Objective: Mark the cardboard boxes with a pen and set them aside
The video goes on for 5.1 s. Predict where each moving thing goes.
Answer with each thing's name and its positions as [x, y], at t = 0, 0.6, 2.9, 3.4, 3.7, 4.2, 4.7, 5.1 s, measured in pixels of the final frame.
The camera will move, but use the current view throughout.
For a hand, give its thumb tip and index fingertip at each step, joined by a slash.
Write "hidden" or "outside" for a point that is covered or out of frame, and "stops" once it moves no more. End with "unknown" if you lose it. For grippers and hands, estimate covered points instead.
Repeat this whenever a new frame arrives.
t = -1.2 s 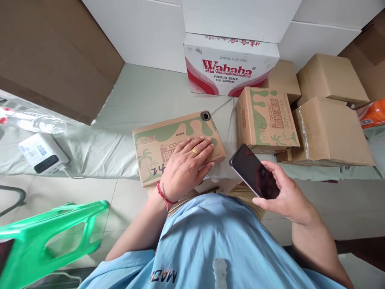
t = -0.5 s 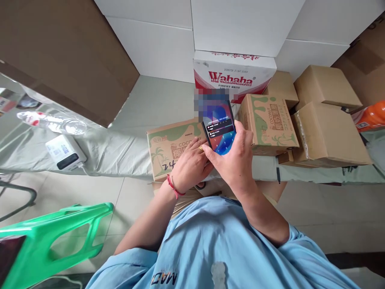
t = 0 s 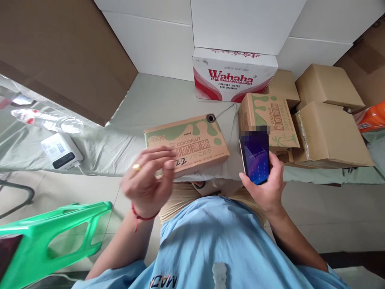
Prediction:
black smartphone: [256, 157] [244, 170] [232, 164] [246, 164] [246, 164] [246, 164] [233, 163] [243, 158]
green-printed coconut box numbered 2422: [186, 144] [185, 149] [113, 118] stops
green-printed coconut box without number: [269, 122] [269, 122] [269, 122] [269, 122] [265, 125] [209, 109] [194, 121] [197, 123]
left hand: [173, 161]/[178, 164] [151, 162]/[163, 163] [115, 145]/[115, 148] [235, 140]/[236, 140] unknown
right hand: [241, 172]/[266, 152] [247, 183]/[251, 163] [234, 175]/[236, 158] [280, 155]/[305, 143] [281, 142]/[284, 137] [207, 166]/[222, 133] [234, 174]/[238, 152] [245, 168]/[252, 152]

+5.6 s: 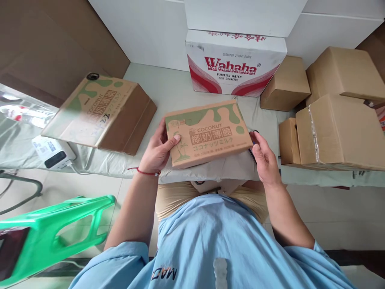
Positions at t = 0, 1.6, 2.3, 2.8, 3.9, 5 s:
green-printed coconut box without number: [208, 133] [224, 150] [184, 136] [180, 138] [213, 136] [176, 142]
left hand: [182, 136]/[177, 115] [198, 197]/[204, 196] [130, 175]/[149, 162] [145, 162]/[155, 155] [166, 200]/[169, 174] [119, 167]/[115, 159]
right hand: [252, 148]/[251, 133] [246, 174]/[245, 167] [228, 181]/[235, 157] [216, 188]/[211, 177] [252, 160]/[251, 149] [222, 181]/[226, 160]

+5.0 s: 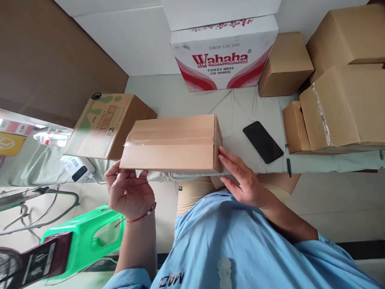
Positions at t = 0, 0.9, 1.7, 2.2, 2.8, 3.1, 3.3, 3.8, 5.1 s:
green-printed coconut box without number: [173, 144] [211, 141] [196, 132] [245, 131] [217, 130] [217, 129] [219, 134] [215, 131] [216, 132]
pen with black ends: [288, 162] [288, 162] [288, 162] [296, 167] [307, 175] [287, 140] [231, 42] [195, 60] [210, 56]
left hand: [124, 174]/[121, 167] [140, 189]/[158, 173] [183, 204]/[174, 181] [211, 195]/[216, 182] [213, 174]/[225, 166] [215, 172]/[225, 164] stops
right hand: [224, 177]/[221, 156] [253, 154]/[248, 149] [254, 153]/[246, 154] [275, 160]/[273, 159] [298, 167]/[305, 171] unknown

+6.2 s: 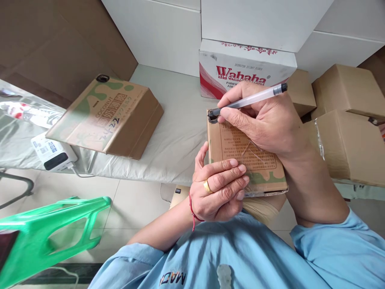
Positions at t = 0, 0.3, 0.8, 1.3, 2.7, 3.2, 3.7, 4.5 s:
black smartphone: [281, 165] [281, 165] [281, 165] [281, 165] hidden outside [283, 176] [305, 170]
green-printed coconut box without number: [245, 153] [245, 153] [229, 151] [197, 148] [248, 177] [267, 153] [293, 144] [230, 146]
pen with black ends: [248, 100] [271, 90] [303, 182] [287, 172] hidden hidden hidden hidden
left hand: [239, 190]/[252, 184] [240, 192]/[254, 184] [236, 197]/[240, 183] [181, 189]/[163, 158] [245, 215]/[252, 231] [255, 190]/[268, 200] [254, 199]/[251, 189] [199, 172]/[191, 153]
right hand: [220, 112]/[222, 114] [231, 96]/[235, 102] [285, 183]/[297, 195] [279, 176]/[281, 180] unknown

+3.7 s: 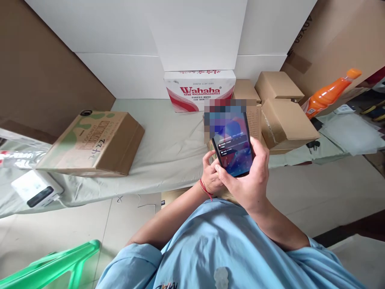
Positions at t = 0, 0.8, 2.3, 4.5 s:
black smartphone: [231, 141] [261, 142] [238, 150] [238, 149]
green-printed coconut box without number: [251, 128] [207, 143] [143, 135] [143, 135]
left hand: [230, 175]/[230, 171] [182, 167]/[172, 153] [172, 158]/[169, 161] [201, 163]/[204, 163]
right hand: [220, 162]/[249, 136] [251, 154]/[270, 146] [232, 150]/[242, 139] unknown

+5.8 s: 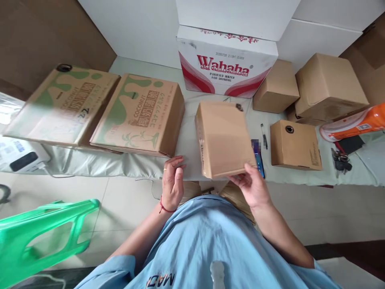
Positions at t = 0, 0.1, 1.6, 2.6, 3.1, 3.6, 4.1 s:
plain taped cardboard box: [224, 139] [208, 143] [210, 145] [205, 149] [186, 150] [203, 148] [214, 157]
left hand: [179, 169]/[184, 161] [175, 173]/[183, 162] [206, 177]/[187, 167] unknown
right hand: [244, 164]/[241, 160] [231, 167]/[228, 161] [232, 169]/[229, 162] [234, 174]/[231, 156] [216, 185]/[226, 151] unknown

